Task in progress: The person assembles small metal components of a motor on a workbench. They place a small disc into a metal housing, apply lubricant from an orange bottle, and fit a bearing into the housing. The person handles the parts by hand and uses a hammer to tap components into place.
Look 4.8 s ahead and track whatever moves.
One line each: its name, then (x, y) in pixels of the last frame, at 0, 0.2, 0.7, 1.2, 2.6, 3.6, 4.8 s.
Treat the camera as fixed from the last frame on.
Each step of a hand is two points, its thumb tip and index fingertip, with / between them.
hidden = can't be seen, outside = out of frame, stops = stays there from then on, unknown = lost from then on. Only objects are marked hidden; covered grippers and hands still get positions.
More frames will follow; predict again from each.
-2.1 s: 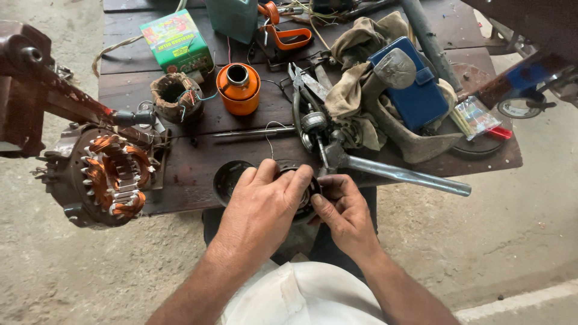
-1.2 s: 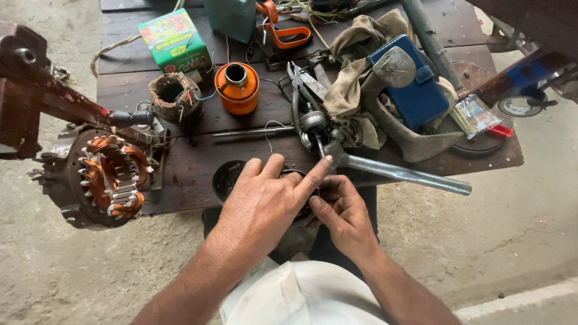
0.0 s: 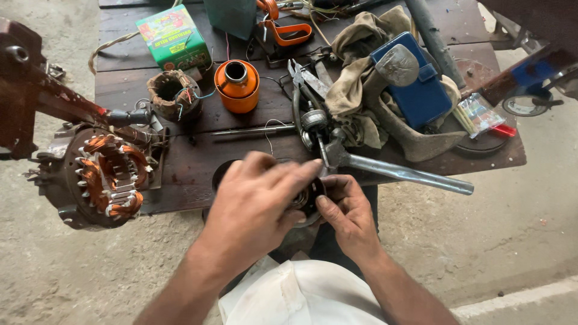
black round motor housing with grey rim: (299, 196) (297, 196) (291, 199) (288, 204) (300, 171) (262, 151) (262, 147)
black slotted round motor housing: (230, 181) (230, 181) (230, 181) (230, 181) (230, 181) (219, 188) (222, 185)
silver bearing disc: (299, 196) (295, 195) (290, 200) (287, 205) (300, 169) (260, 153) (265, 152)
left hand: (295, 212)/(313, 160) (290, 217)/(276, 180) (295, 215)/(275, 193) (289, 218)/(283, 192) (239, 217)/(188, 169) (238, 208)/(180, 169) (256, 196)/(241, 173)
right hand: (324, 199)/(322, 182) (323, 204)/(326, 183) (314, 211)/(323, 184) (309, 217)/(318, 189) (320, 176)/(326, 157) (272, 149)/(283, 133) (311, 157)/(321, 143)

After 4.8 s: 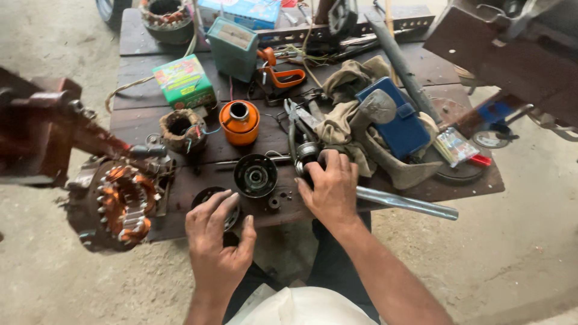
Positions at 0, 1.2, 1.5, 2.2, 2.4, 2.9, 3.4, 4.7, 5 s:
silver bearing disc with raised hub: hidden (223, 242) (219, 204) stops
left hand: (247, 219)/(233, 197) (217, 246)/(223, 235) (210, 246)/(185, 225) (229, 234)/(169, 205) (229, 234)/(169, 206) (230, 235)/(172, 206) (232, 235)/(177, 203) (225, 217)/(209, 198) (225, 217)/(207, 204)
right hand: (298, 182)/(307, 169) (239, 257)/(221, 244) (237, 220)/(224, 205) (228, 222)/(227, 207) (228, 224)/(229, 208) (227, 225)/(226, 204) (237, 213)/(219, 194) (269, 207)/(268, 190) (270, 217)/(269, 202)

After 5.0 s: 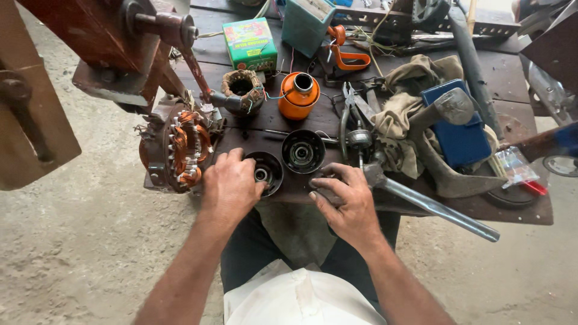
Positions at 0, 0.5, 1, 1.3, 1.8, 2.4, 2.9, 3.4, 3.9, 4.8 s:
silver bearing disc: (301, 153) (301, 153) (302, 154) (303, 154) (304, 154) (304, 153) (305, 151) (305, 186) (294, 193) (288, 192)
silver bearing disc with raised hub: (261, 174) (260, 173) (277, 157) (307, 137) (343, 161) (349, 164) (354, 166) (330, 181) (319, 187) (340, 176)
left hand: (263, 187)/(249, 171) (263, 184)/(248, 160) (278, 170)/(263, 141) (296, 159)/(292, 120) (299, 165)/(302, 135) (299, 164)/(299, 141) (302, 163)/(299, 133) (300, 195)/(306, 172) (283, 194)/(301, 178) (276, 193)/(294, 180)
right hand: (314, 197)/(315, 182) (314, 200)/(315, 186) (288, 162)/(284, 143) (321, 143)/(317, 131) (350, 164)/(347, 154) (350, 187)/(341, 167) (357, 179)/(364, 155) (336, 202)/(348, 177) (322, 213)/(323, 180) (355, 190)/(347, 176)

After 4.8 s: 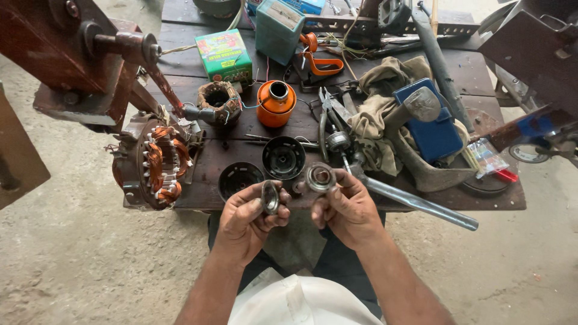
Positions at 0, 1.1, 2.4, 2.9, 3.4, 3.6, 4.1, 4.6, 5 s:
silver bearing disc: (270, 198) (244, 241) (248, 245) (249, 247) (253, 248) (255, 248) (242, 227) (244, 214) (254, 213)
silver bearing disc with raised hub: (320, 178) (283, 160) stops
left hand: (258, 200)/(276, 185) (225, 246)/(240, 225) (230, 248)/(244, 228) (233, 250)/(247, 230) (237, 250)/(250, 230) (239, 250)/(253, 231) (230, 233)/(235, 211) (224, 221)/(241, 205) (247, 227)/(244, 206)
right hand: (336, 191)/(327, 178) (290, 175)/(287, 158) (297, 164)/(288, 158) (301, 164)/(287, 153) (297, 166)/(277, 156) (296, 165)/(276, 156) (299, 164)/(276, 157) (263, 218)/(240, 182) (259, 233)/(246, 209)

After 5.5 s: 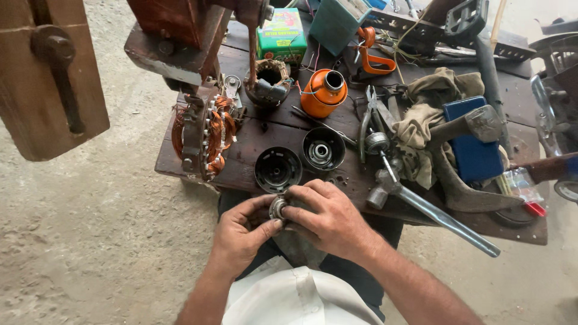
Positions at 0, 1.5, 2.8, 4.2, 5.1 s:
silver bearing disc: (279, 209) (269, 171) (324, 177) stops
left hand: (278, 222)/(278, 199) (262, 215)/(259, 199) (247, 222)/(232, 195) (309, 175)/(308, 166) (326, 214)/(329, 187)
right hand: (293, 230)/(283, 209) (288, 178)/(274, 163) (460, 131)/(506, 112) (363, 177)/(383, 155) (390, 144)/(382, 129)

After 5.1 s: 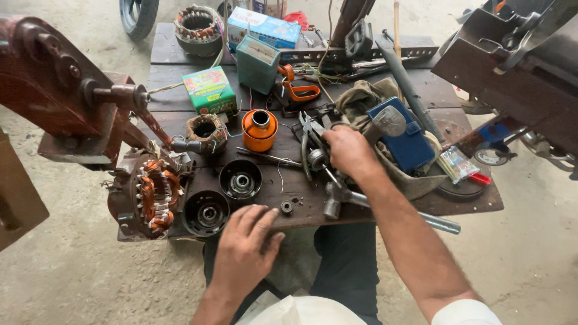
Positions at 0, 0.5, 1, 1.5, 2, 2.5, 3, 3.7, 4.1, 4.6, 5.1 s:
orange oil can pump top with spout: (297, 86) (297, 86) (297, 86) (294, 90) (318, 104) (278, 115) (275, 130) (270, 104) (263, 105) stops
crumpled beige rag: (355, 122) (360, 154) stops
left hand: (280, 236)/(274, 211) (286, 231)/(280, 202) (291, 233)/(278, 203) (288, 230)/(279, 212) (287, 232)/(281, 216) (288, 234)/(283, 218) (288, 231)/(282, 216) (286, 231)/(280, 216) (290, 230)/(282, 212) (283, 230)/(275, 212) (286, 234)/(281, 218)
right hand: (336, 151)/(326, 139) (315, 148)/(326, 142) (325, 124)/(334, 111) (304, 103)/(300, 98) (337, 118)/(340, 105) (301, 128)/(298, 121) (291, 141)/(285, 130) (265, 124)/(274, 92) (345, 145)/(365, 134) (385, 155)/(408, 122) (395, 153)/(416, 134)

